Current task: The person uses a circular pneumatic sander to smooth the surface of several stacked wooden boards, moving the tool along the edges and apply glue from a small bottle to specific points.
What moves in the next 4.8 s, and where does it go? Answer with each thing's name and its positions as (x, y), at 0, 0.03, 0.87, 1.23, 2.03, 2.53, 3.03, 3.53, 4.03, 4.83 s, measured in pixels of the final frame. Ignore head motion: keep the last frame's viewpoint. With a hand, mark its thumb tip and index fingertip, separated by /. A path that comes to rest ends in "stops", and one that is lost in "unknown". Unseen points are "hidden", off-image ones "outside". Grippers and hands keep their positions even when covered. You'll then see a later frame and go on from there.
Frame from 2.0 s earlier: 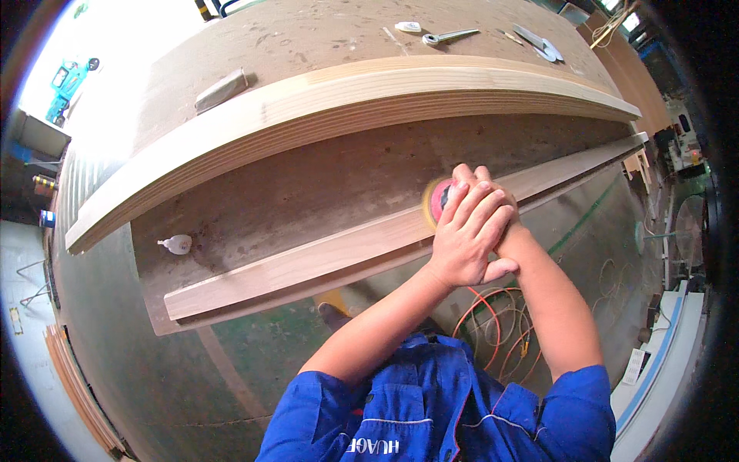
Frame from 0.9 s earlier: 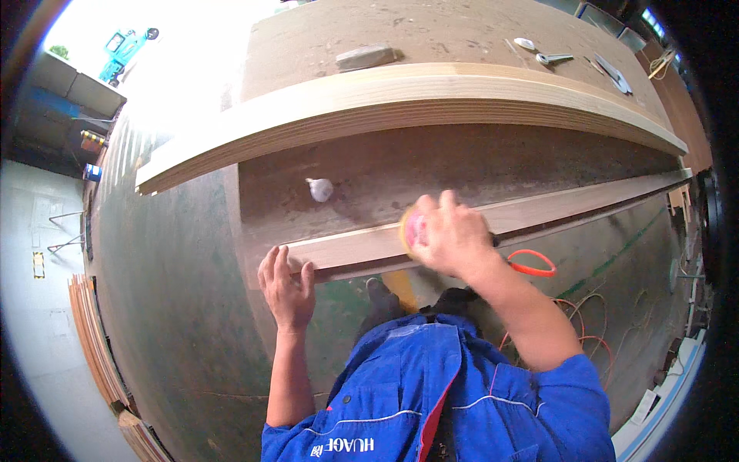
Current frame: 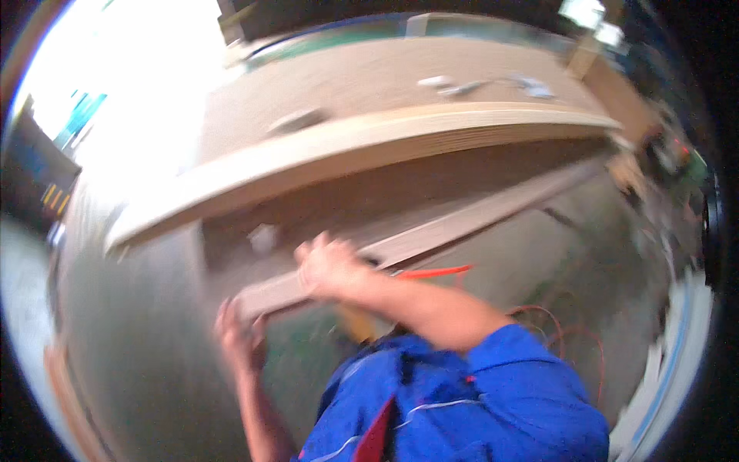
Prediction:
red and yellow pneumatic disc sander: (326, 268) (332, 267) (483, 297) (455, 322) (362, 287) (281, 291) (283, 290) (323, 272) (321, 271) (306, 277)
long narrow wooden board: (433, 236) (441, 230) (474, 198) (473, 192) (395, 248) (393, 247) (399, 245) (404, 243) (414, 241) (408, 243)
left hand: (257, 321)/(230, 303) (260, 319)/(233, 300) (253, 319)/(241, 312) (265, 310)/(252, 293) (282, 309)/(270, 300) (286, 308)/(278, 297) (286, 309)/(280, 298) (287, 310)/(277, 302) (282, 313)/(271, 304) (280, 315)/(269, 306)
right hand: (307, 274)/(312, 257) (318, 268)/(323, 252) (484, 294)/(498, 288) (459, 316)/(467, 312) (371, 295)/(374, 262) (287, 299)/(281, 268) (288, 298)/(283, 268) (327, 279)/(324, 249) (318, 274)/(326, 248) (305, 276)/(318, 259)

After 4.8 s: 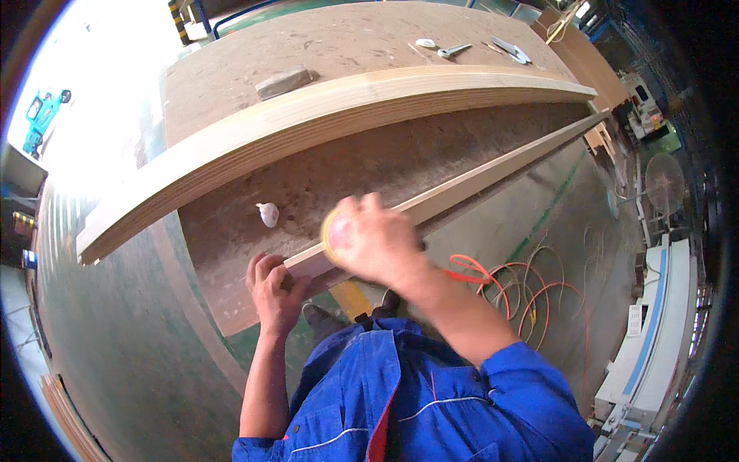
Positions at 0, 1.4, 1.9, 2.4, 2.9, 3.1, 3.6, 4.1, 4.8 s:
red and yellow pneumatic disc sander: (342, 236) (355, 232) (494, 181) (491, 277) (495, 264) (488, 221) (468, 177) (543, 142) (469, 179)
long narrow wooden board: (445, 198) (459, 190) (431, 207) (440, 202) (484, 177) (485, 174) (502, 170) (482, 177) (486, 176)
left hand: (303, 283)/(290, 274) (298, 283)/(284, 274) (305, 280)/(291, 269) (302, 279)/(287, 262) (383, 235)/(372, 218) (390, 232)/(378, 219) (392, 239)/(379, 224) (369, 249)/(358, 230) (380, 245)/(364, 226)
right hand: (340, 235)/(354, 214) (351, 222)/(357, 211) (497, 169)/(508, 165) (500, 272)/(507, 266) (499, 263)/(511, 253) (485, 227)/(499, 206) (470, 171)/(476, 166) (547, 131)/(550, 126) (464, 179)/(460, 164)

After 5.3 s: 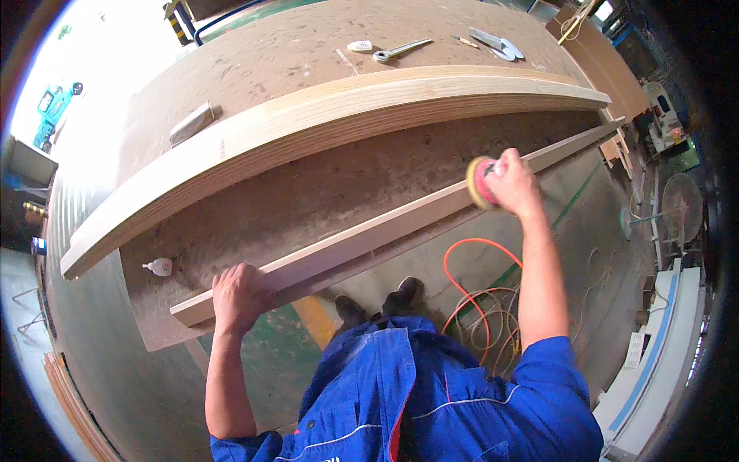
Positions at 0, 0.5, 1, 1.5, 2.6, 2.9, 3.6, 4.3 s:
red and yellow pneumatic disc sander: (485, 182) (349, 243) (526, 157) (538, 152) (547, 192) (568, 188) (519, 168) (564, 143)
long narrow wooden board: (393, 225) (439, 202) (447, 197) (438, 203) (505, 171) (517, 166) (514, 166) (504, 176)
left hand: (270, 294)/(253, 277) (263, 295)/(246, 279) (242, 305)/(228, 286) (239, 310)/(223, 291) (460, 208)/(442, 194) (481, 193)/(471, 180) (455, 206)/(442, 193) (455, 207)/(442, 192)
right hand: (491, 171)/(503, 163) (339, 234)/(354, 218) (533, 144)/(539, 138) (542, 144)/(548, 137) (550, 202)/(554, 181) (569, 196)/(574, 177) (515, 168)/(512, 152) (567, 134)/(571, 128)

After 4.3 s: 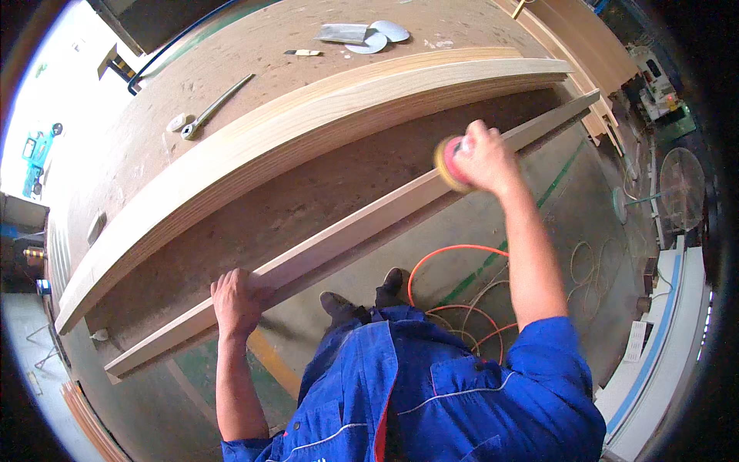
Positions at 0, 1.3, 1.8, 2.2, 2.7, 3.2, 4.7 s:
red and yellow pneumatic disc sander: (456, 163) (537, 123) (373, 217) (464, 213) (506, 243) (487, 221) (424, 185)
long narrow wooden board: (352, 231) (414, 196) (406, 196) (368, 223) (417, 199) (405, 201) (376, 224)
left hand: (266, 291)/(247, 279) (245, 304)/(228, 288) (249, 298)/(232, 284) (280, 286)/(262, 277) (398, 222)/(372, 222) (266, 294)/(244, 282) (297, 283)/(275, 269)
right hand: (458, 149)/(473, 135) (539, 112)/(544, 106) (358, 218)/(360, 201) (467, 221)/(473, 191) (511, 244)/(519, 224) (490, 225)/(500, 200) (425, 175)/(431, 165)

